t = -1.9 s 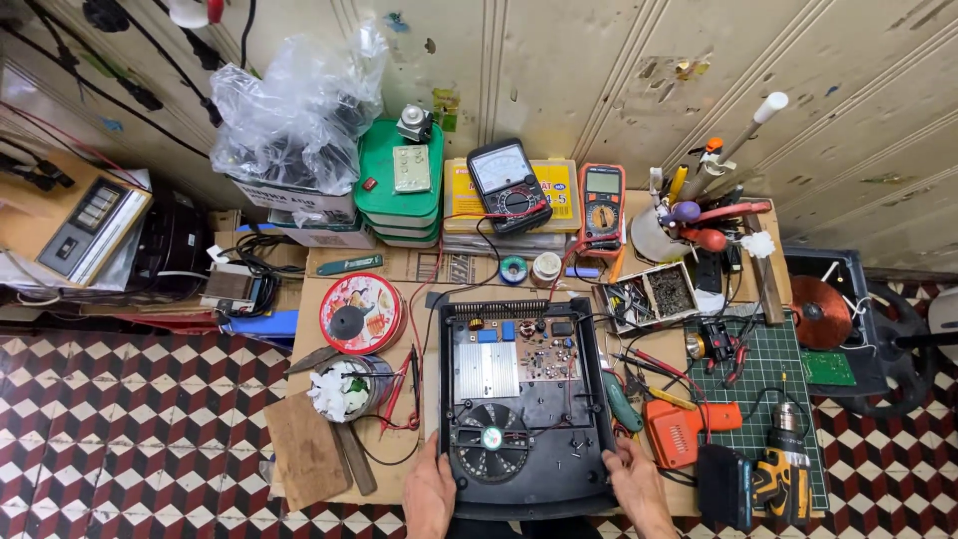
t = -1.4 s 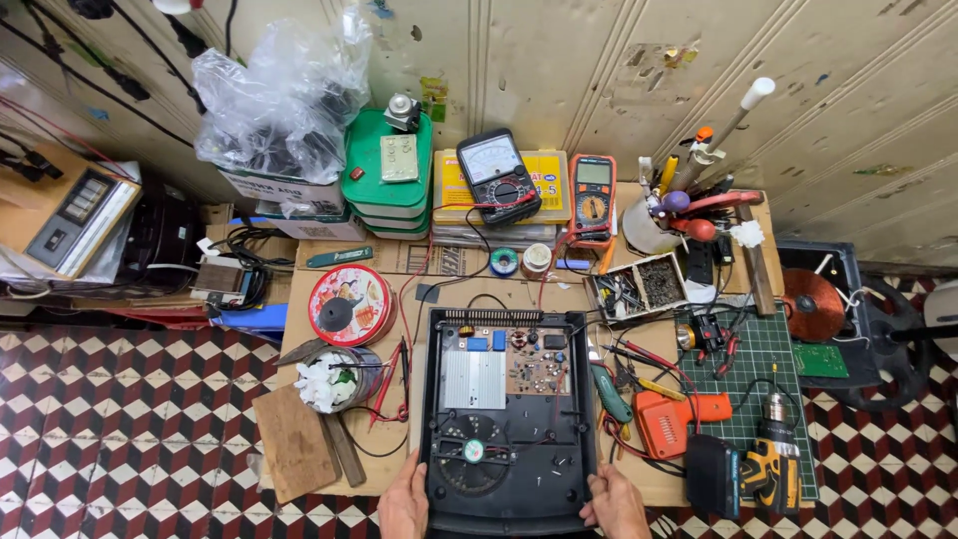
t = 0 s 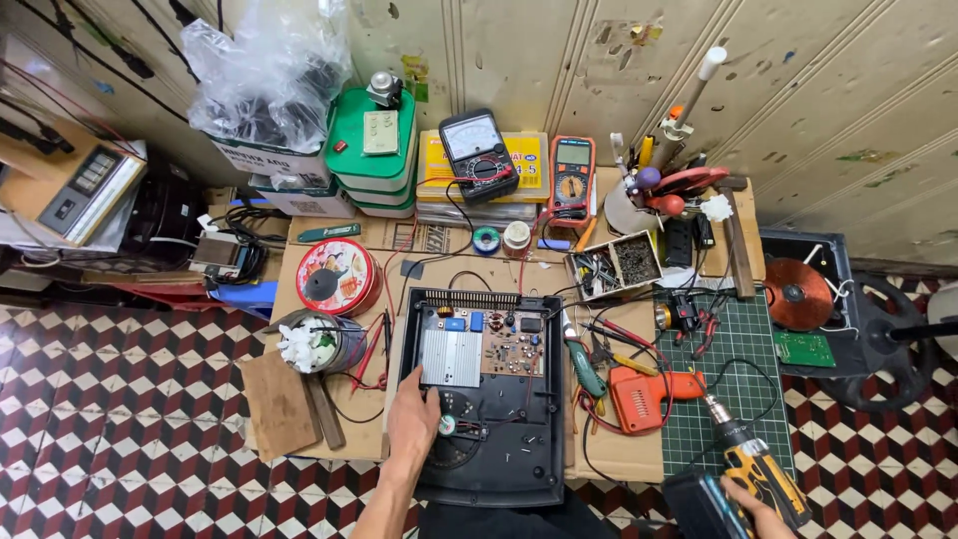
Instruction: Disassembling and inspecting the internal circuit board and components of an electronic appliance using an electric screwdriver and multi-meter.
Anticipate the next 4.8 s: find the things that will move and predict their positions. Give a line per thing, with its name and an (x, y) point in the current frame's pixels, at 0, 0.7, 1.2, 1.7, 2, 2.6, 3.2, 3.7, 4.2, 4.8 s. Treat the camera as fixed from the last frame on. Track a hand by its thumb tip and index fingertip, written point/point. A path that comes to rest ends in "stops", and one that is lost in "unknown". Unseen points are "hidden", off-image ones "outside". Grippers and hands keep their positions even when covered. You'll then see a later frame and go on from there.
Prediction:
yellow and black cordless drill: hidden hidden (607, 463) (490, 406) (479, 398) (425, 380) (418, 383) (433, 409) (553, 488) (607, 476)
left hand: (431, 389)/(420, 366) (422, 377)/(424, 355) (423, 374)/(421, 317) (424, 381)/(424, 363) (425, 379)/(428, 363) (427, 380)/(430, 362) (429, 384)/(435, 369) (434, 383)/(437, 370) (451, 375)/(444, 371) (467, 362)/(434, 321)

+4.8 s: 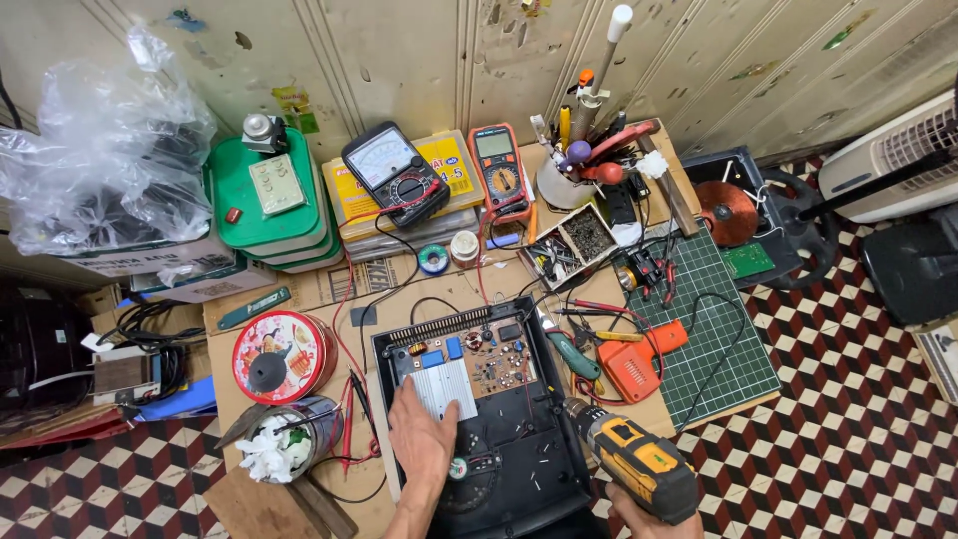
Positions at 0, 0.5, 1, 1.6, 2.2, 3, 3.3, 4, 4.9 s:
yellow and black cordless drill: (641, 467) (590, 369) (567, 341) (519, 309) (517, 310) (534, 316) (557, 340) (703, 471) (648, 460)
left hand: (458, 408)/(406, 378) (471, 411)/(406, 373) (490, 359)/(475, 329) (496, 345)/(484, 327) (498, 341)/(481, 326) (491, 339)/(482, 326) (492, 343)/(484, 331) (447, 421)/(408, 391) (466, 419)/(407, 379)
right hand: (609, 491)/(631, 454) (571, 398)/(574, 382) (550, 367)/(548, 355) (520, 337)/(529, 291) (515, 338)/(530, 298) (525, 343)/(543, 331) (539, 370)/(545, 347) (667, 494)/(672, 461) (616, 481)/(622, 460)

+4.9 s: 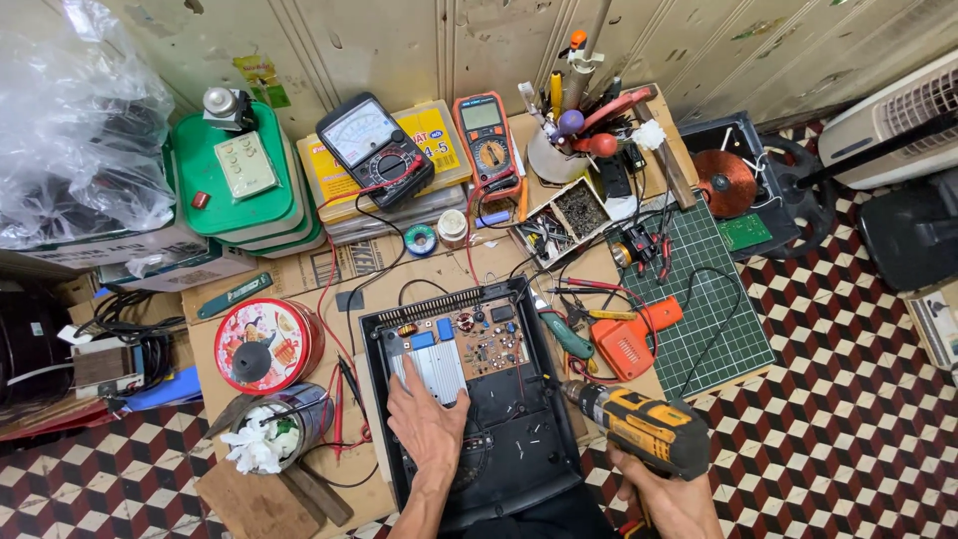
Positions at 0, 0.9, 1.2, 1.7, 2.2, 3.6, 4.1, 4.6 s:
yellow and black cordless drill: (650, 433) (620, 411) (617, 400) (608, 374) (618, 365) (617, 448) (580, 450) (574, 446)
left hand: (464, 397)/(402, 359) (466, 419)/(403, 380) stops
right hand: (617, 454)/(623, 434) (594, 436)/(596, 431) (590, 424)/(593, 426) (578, 397)/(580, 392) (584, 387)/(585, 378) (582, 469)/(586, 456) (552, 476)/(567, 474) (549, 476)/(561, 477)

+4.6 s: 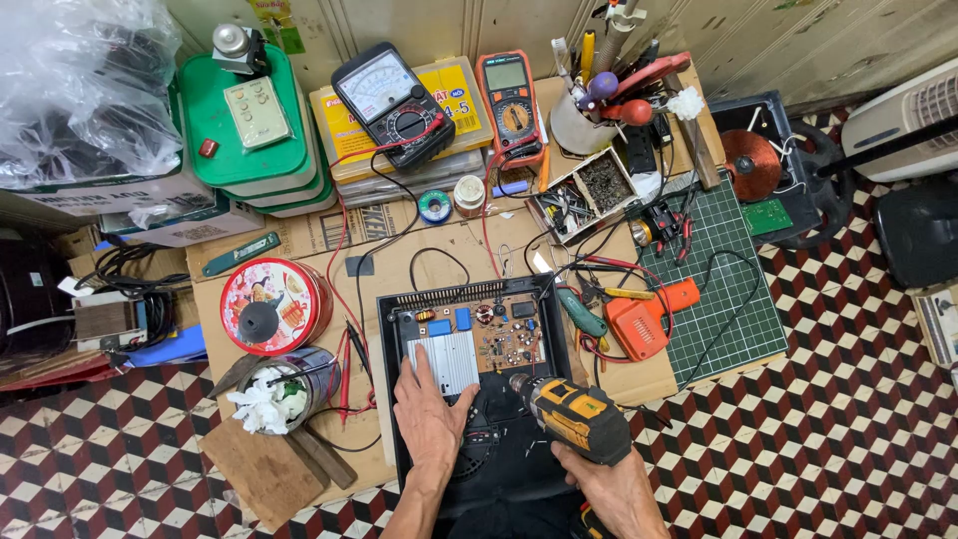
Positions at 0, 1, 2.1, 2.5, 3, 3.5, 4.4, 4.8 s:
yellow and black cordless drill: (582, 422) (590, 420) (589, 437) (593, 437) (593, 436) (585, 439) (584, 432) (568, 379)
left hand: (476, 393)/(416, 348) (475, 394)/(416, 350) (493, 368)/(494, 370) (493, 366)/(492, 372) (495, 366)/(493, 372) (496, 370)/(490, 374) (485, 369)/(482, 366) (421, 328)/(412, 304)
right hand: (556, 450)/(567, 452) (561, 445)/(574, 448) (568, 466)/(576, 466) (569, 463)/(577, 458) (568, 461)/(581, 458) (565, 467)/(573, 462) (561, 463)/(569, 436) (537, 409)/(548, 381)

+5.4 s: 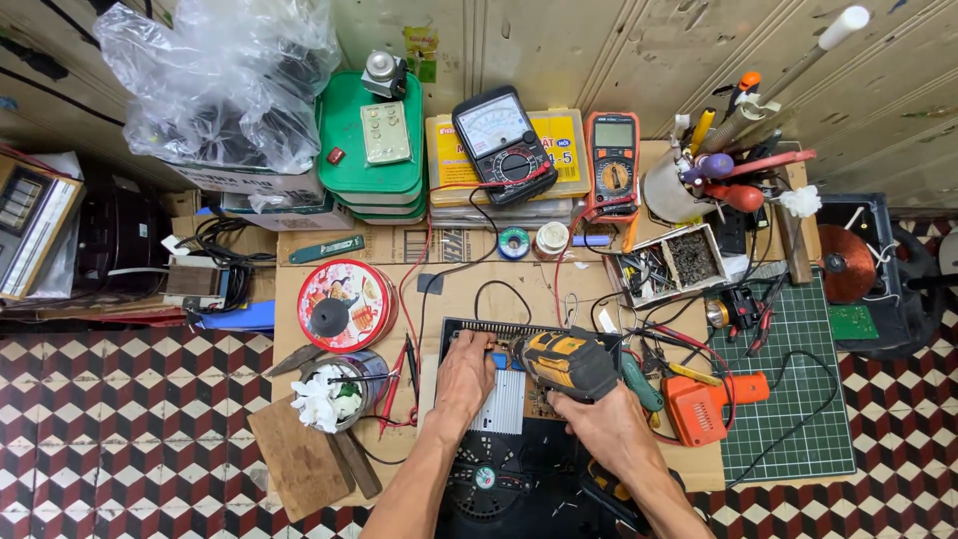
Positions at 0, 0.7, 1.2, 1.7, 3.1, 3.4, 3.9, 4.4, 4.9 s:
yellow and black cordless drill: (570, 367) (540, 350) (545, 355) (569, 366) hidden hidden hidden (888, 518) (828, 433)
left hand: (488, 358)/(491, 338) (482, 357)/(487, 334) (497, 353)/(493, 343) (497, 351)/(491, 348) (503, 345)/(497, 340) (501, 345)/(494, 341) (502, 347)/(496, 345) (560, 453)/(553, 449) (536, 494)/(524, 474)
right hand: (552, 396)/(560, 389) (533, 382)/(562, 327) (530, 385)/(558, 341) (552, 402)/(565, 377) unknown

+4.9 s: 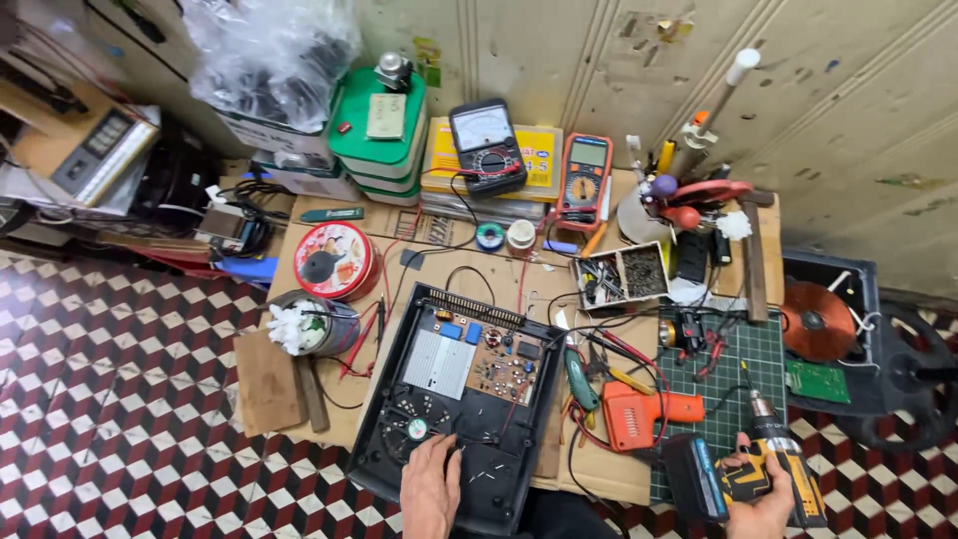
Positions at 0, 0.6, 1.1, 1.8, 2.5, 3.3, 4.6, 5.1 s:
yellow and black cordless drill: (763, 475) (731, 460) stops
left hand: (456, 454)/(451, 435) (425, 416)/(414, 395) (418, 391)/(404, 364) (423, 376)/(405, 364) (427, 366)/(416, 333) (456, 388)/(421, 319) (454, 397)/(427, 327) (453, 397)/(427, 329)
right hand: (770, 454)/(742, 436) (711, 457)/(704, 458) (644, 499)/(663, 496) (512, 444)/(559, 429) (515, 445)/(557, 425) (521, 445)/(551, 423) (544, 394)/(542, 386) (544, 393)/(543, 386)

